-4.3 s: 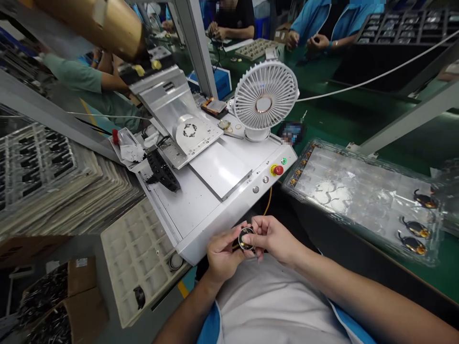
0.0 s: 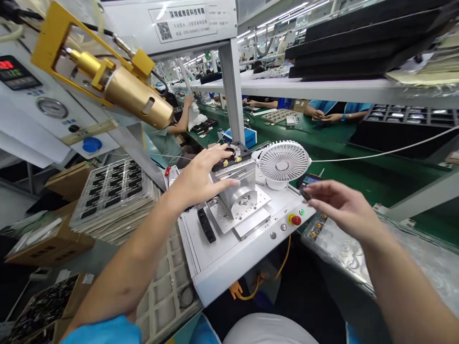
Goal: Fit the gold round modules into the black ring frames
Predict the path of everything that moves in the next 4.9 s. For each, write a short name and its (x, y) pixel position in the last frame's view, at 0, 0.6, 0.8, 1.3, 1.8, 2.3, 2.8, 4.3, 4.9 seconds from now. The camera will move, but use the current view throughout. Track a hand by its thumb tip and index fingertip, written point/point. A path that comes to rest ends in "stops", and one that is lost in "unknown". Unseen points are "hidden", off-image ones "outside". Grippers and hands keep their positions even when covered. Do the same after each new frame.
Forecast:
black ring frame: (306, 193) (301, 238) (300, 238) (288, 277) (282, 285) (285, 294) (265, 290) (269, 297) (276, 302)
gold round module: outside outside outside outside outside (436, 265) (272, 256) (266, 257) (275, 257)
left hand: (242, 182)/(234, 154) (243, 191)/(234, 154) (240, 251)/(236, 229) (281, 287)/(277, 262) (286, 293)/(280, 272) (289, 301)/(284, 274) (264, 303)/(267, 258) (274, 308)/(266, 258) (285, 330)/(272, 275)
right hand: (307, 200)/(306, 190) (298, 239)/(296, 212) (295, 239)/(298, 211) (288, 307)/(288, 258) (445, 265)/(448, 265) (407, 255)/(427, 269) (281, 262)/(272, 242) (266, 259)/(262, 255) (271, 259)/(274, 258)

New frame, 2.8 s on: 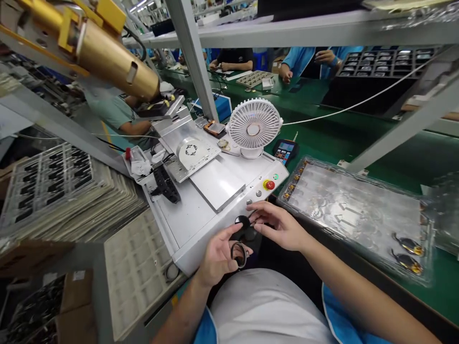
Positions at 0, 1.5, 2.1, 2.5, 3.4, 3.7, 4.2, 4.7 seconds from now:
black ring frame: (238, 254) (244, 257) (250, 260) (253, 260) (239, 245) (240, 246) (240, 246) (235, 239)
gold round module: (243, 223) (227, 224) (240, 223) (248, 226) (253, 235) (261, 235) (258, 235) (241, 232)
left hand: (236, 266)/(241, 225) (251, 264)/(240, 225) (258, 280)/(246, 239) (257, 276)/(253, 241) (243, 260)/(233, 233) (243, 261)/(232, 234) (244, 260)/(231, 236) (238, 250)/(229, 230)
right hand: (253, 226)/(244, 210) (239, 227)/(237, 224) (243, 226)/(248, 224) (247, 228)/(252, 227) (239, 248)/(247, 235) (238, 248)/(246, 234) (232, 250)/(246, 245) (229, 242)/(241, 234)

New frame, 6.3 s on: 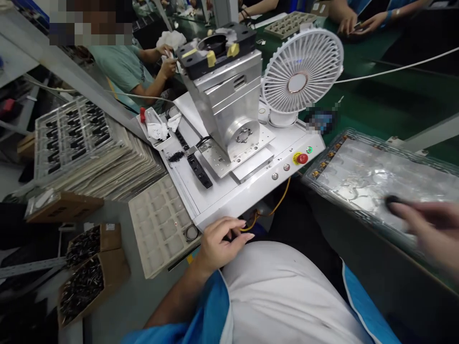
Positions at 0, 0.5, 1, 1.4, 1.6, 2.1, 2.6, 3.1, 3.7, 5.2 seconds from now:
black ring frame: (393, 204) hidden hidden hidden hidden hidden hidden outside hidden hidden
black ring frame: (214, 43) (214, 43) (214, 43) (216, 35) outside (319, 161) (312, 172) (277, 214) (272, 219) (258, 228)
black ring frame: (191, 232) (194, 236) (176, 212) (163, 138) (191, 52) (213, 49) (206, 57) hidden hidden hidden
gold round module: (393, 204) hidden hidden hidden hidden hidden hidden outside hidden hidden
gold round module: outside outside outside outside outside outside outside outside outside (261, 195)
left hand: (249, 235)/(244, 227) (203, 236)/(199, 239) (176, 223)/(175, 226) (158, 156)/(155, 152) (183, 55)/(183, 62) (238, 106)/(218, 51) (244, 218)/(245, 208) (277, 221)/(271, 200) (274, 226)/(270, 207) (256, 240)/(255, 197)

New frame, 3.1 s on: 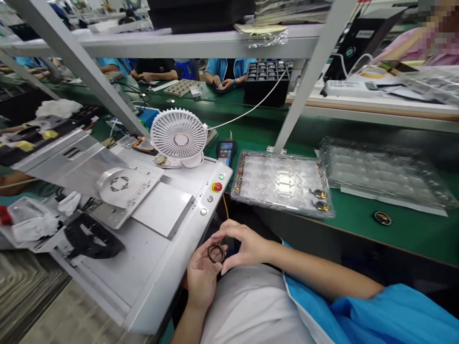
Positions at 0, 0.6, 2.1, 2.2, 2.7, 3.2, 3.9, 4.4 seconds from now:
black ring frame: (216, 253) (216, 259) (200, 284) (195, 280) (205, 286) (215, 277) (197, 272) (198, 273)
gold round module: (319, 194) (322, 188) (184, 251) (178, 250) (173, 253) (196, 244) (201, 258) (194, 275)
left hand: (217, 262)/(209, 240) (219, 267)/(212, 247) (195, 306)/(193, 247) (192, 302)/(191, 246) (217, 295)/(181, 256) (229, 294)/(200, 252) (207, 288)/(190, 260) (209, 288)/(187, 266)
right hand: (222, 273)/(213, 237) (313, 191)/(317, 191) (196, 247)/(200, 251) (189, 235)/(197, 236) (187, 230)/(196, 228) (195, 246)/(201, 243) (199, 262)/(211, 254) (197, 280)/(204, 259)

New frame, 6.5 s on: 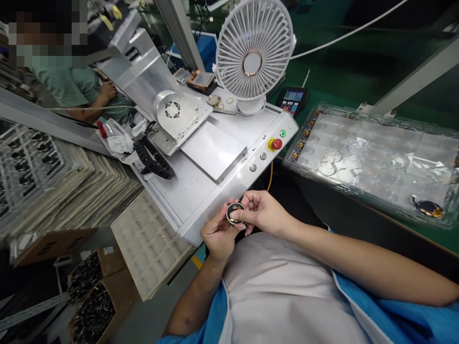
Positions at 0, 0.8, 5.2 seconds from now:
left hand: (244, 225)/(225, 207) (247, 218)/(221, 193) (112, 230)/(111, 227)
right hand: (226, 219)/(242, 212) (231, 209)/(246, 208) (223, 85)/(233, 84)

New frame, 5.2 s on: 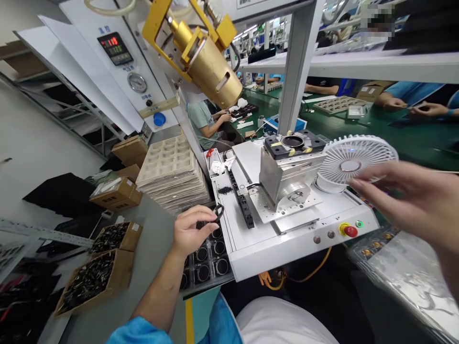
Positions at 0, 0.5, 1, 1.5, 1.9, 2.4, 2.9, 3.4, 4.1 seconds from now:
black ring frame: (293, 141) (294, 136) (383, 191) (352, 252) (341, 267) (315, 270) (318, 276) (331, 299) (303, 279)
black ring frame: (217, 212) (245, 173) (292, 137) (287, 138) (287, 138) hidden hidden hidden hidden
gold round module: hidden hidden hidden hidden hidden outside outside (411, 290) (334, 245)
left hand: (219, 225)/(215, 222) (243, 185)/(245, 186) (307, 177)/(299, 146) (307, 248)/(308, 211) (322, 278)/(317, 258) (319, 277)/(309, 255) (322, 284)/(316, 263) (330, 306)/(338, 276) (303, 291)/(301, 244)
right hand: (349, 184)/(353, 183) (294, 144)/(287, 136) (386, 204)/(383, 189) (347, 249)/(348, 225) (342, 270)/(338, 242) (338, 277)/(341, 254) outside (392, 295)/(379, 299) (316, 249)/(312, 252)

